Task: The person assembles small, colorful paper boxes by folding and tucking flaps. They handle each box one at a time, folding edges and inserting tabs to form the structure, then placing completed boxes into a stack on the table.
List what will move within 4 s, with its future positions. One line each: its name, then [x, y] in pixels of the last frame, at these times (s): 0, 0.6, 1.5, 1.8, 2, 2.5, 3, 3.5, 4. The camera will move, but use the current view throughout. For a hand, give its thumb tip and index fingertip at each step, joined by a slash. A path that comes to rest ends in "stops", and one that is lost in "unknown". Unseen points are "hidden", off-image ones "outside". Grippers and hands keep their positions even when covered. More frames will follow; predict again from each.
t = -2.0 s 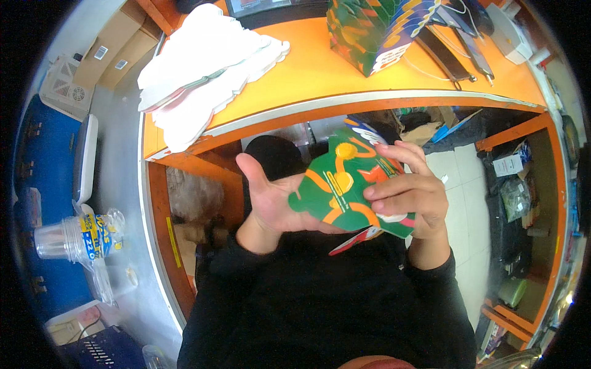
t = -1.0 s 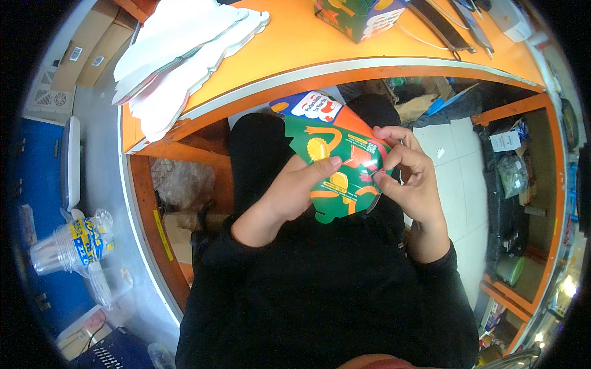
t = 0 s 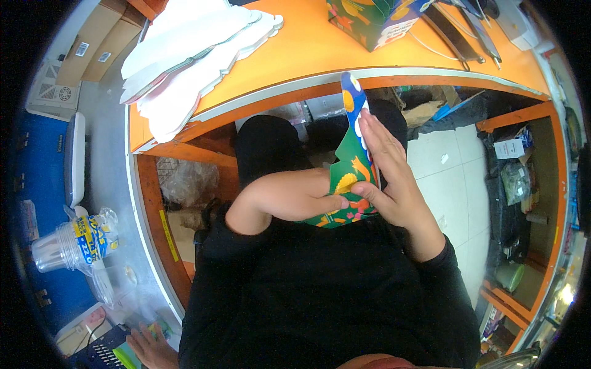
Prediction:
colorful printed paper box: [353, 171] [353, 181] [334, 187] [333, 184] [334, 186] [345, 169] [337, 152] [330, 180] [321, 185]
left hand: [345, 206]/[356, 197] [352, 204]/[364, 186] [339, 193]/[342, 188] [338, 186]/[340, 179] [341, 190]/[343, 180] [359, 189]/[364, 172] [350, 211]/[361, 168] [331, 194]/[340, 157] [326, 205]/[341, 187]
right hand: [349, 190]/[361, 121] [355, 191]/[359, 142] [348, 190]/[340, 168] [344, 181]/[341, 161] [348, 182]/[344, 161] [358, 168]/[350, 138] [362, 138]/[346, 137] [345, 160]/[352, 116] [344, 186]/[334, 152]

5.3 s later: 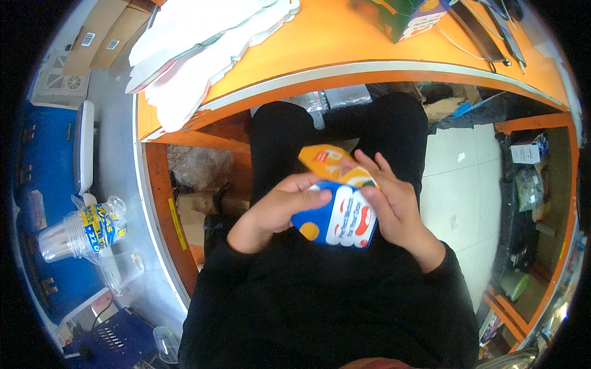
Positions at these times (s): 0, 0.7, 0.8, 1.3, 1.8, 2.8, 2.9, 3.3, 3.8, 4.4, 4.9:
colorful printed paper box: [337, 203] [344, 169] [343, 168] [341, 161] [352, 199] [347, 202] [348, 201] [346, 198] [350, 182] [411, 146] [477, 127]
left hand: [325, 191]/[342, 184] [329, 159]/[343, 154] [329, 157]/[341, 152] [342, 181]/[349, 150] [349, 208]/[360, 203] [352, 202]/[357, 197] [352, 201]/[356, 197] [353, 201]/[359, 188] [355, 171]/[361, 168] [373, 259]/[306, 83] [427, 165]/[473, 142]
right hand: [360, 194]/[349, 167] [365, 195]/[377, 188] [365, 187]/[377, 184] [353, 190]/[373, 153] [358, 192]/[343, 166] [355, 190]/[349, 164] [354, 189]/[349, 164] [367, 186]/[356, 159] [355, 184]/[355, 139] [411, 234]/[434, 102] [519, 214]/[509, 151]

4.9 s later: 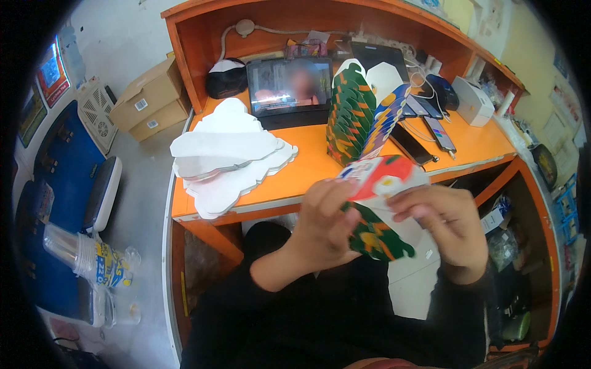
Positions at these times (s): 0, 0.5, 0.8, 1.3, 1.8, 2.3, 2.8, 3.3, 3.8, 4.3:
colorful printed paper box: [379, 203] [435, 28] [400, 70] [384, 84] [382, 75] stops
colorful printed paper box: [225, 141] [225, 141] [225, 141] [225, 141] [216, 143] [220, 151] [319, 238] [340, 272] [348, 265] [335, 280]
left hand: [373, 238]/[361, 201] [378, 147]/[329, 88] [375, 149]/[340, 96] [384, 150]/[342, 97] [330, 261]/[341, 244] [304, 264]/[312, 247] [279, 271]/[305, 260] [325, 279]/[338, 272] [334, 258]/[348, 245] [332, 260]/[333, 255]
right hand: [412, 229]/[403, 209] [449, 51]/[431, 20] [411, 85]/[407, 72] [405, 107]/[405, 100] [237, 164]/[232, 146] [247, 153]/[246, 154] [352, 209]/[354, 199] [328, 274]/[323, 255] [361, 237]/[350, 223] [335, 261]/[336, 241]

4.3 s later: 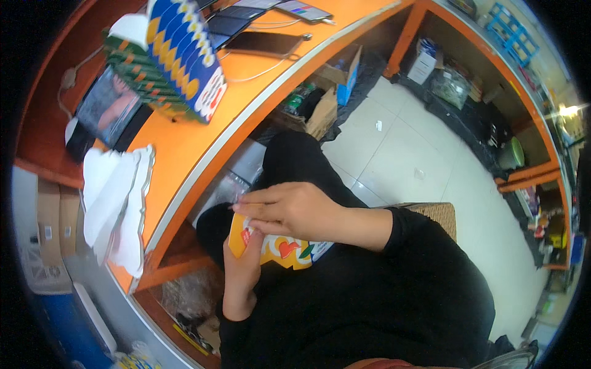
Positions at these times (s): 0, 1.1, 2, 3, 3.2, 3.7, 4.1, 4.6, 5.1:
colorful printed paper box: [277, 242] [278, 240] [281, 213] [266, 234] [272, 229] [256, 218] [255, 217] [280, 222] [265, 230]
left hand: [257, 226]/[257, 216] [266, 231]/[266, 218] [302, 246]/[308, 229] [237, 241]/[274, 206] [240, 221]/[269, 203] [246, 219]/[254, 205] [290, 242]/[285, 220] [286, 241]/[287, 218] [254, 243]/[289, 221]
right hand: [256, 230]/[240, 210] [272, 221]/[254, 208] [285, 187]/[269, 182] [287, 235]/[280, 227] [292, 240]/[297, 223] [279, 222]/[291, 211] [284, 226]/[268, 189] [284, 211]/[286, 158] [294, 219]/[296, 222]

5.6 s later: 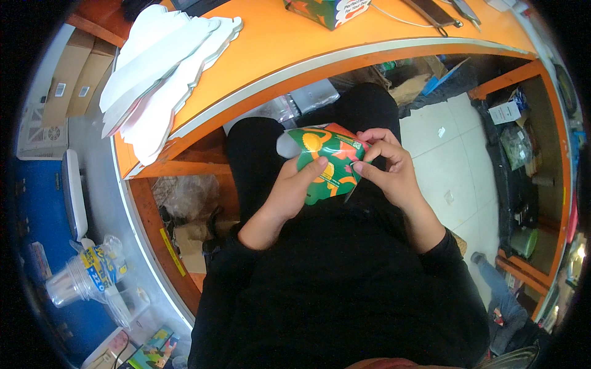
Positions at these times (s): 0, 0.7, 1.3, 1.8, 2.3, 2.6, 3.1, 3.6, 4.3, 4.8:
colorful printed paper box: [328, 164] [299, 157] [306, 190] [295, 187] [315, 205] [324, 201] [326, 205] [324, 178] [340, 141] [375, 159]
left hand: [321, 158]/[332, 150] [297, 163]/[297, 137] [298, 200]/[308, 179] [285, 188]/[296, 164] [324, 203]/[327, 190] [331, 202]/[334, 190] [340, 218]/[341, 200] [322, 181]/[324, 151] [347, 204]/[241, 104] [307, 183]/[371, 57]
right hand: [355, 169]/[363, 165] [323, 179]/[329, 135] [313, 181]/[299, 157] [325, 167]/[309, 150] [327, 190]/[320, 158] [336, 181]/[325, 155] [343, 182]/[325, 162] [334, 222]/[342, 131] [374, 202]/[384, 92] [463, 203]/[423, 201]

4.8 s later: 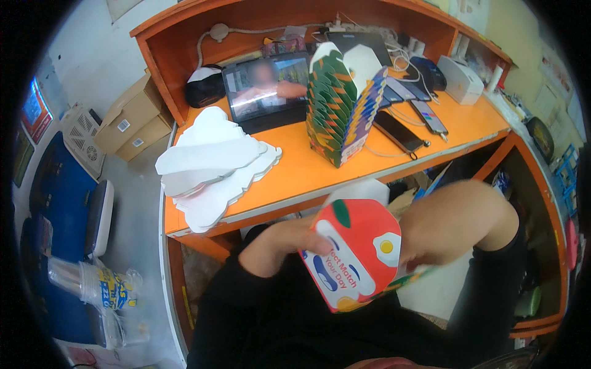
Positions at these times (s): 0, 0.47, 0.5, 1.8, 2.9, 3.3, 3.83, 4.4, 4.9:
colorful printed paper box: [358, 249] [441, 49] [430, 32] [353, 70] [346, 68] [346, 68] hidden hidden hidden
colorful printed paper box: [208, 152] [208, 152] [208, 152] [208, 152] [207, 151] [221, 178] [323, 246] [333, 286] [334, 285]
left hand: [323, 245]/[357, 189] [349, 128]/[290, 86] [351, 125]/[286, 81] [361, 135]/[309, 86] [290, 240]/[290, 231] [279, 243]/[284, 235] [294, 276]/[308, 262] [323, 276]/[338, 275] [291, 247]/[347, 274]
right hand: [409, 260]/[383, 263] [413, 98]/[394, 70] [408, 69]/[392, 44] [360, 115]/[359, 108] [204, 187]/[207, 184] [264, 168]/[267, 172] [349, 211]/[356, 193] [331, 275]/[326, 262] [342, 275]/[335, 262]

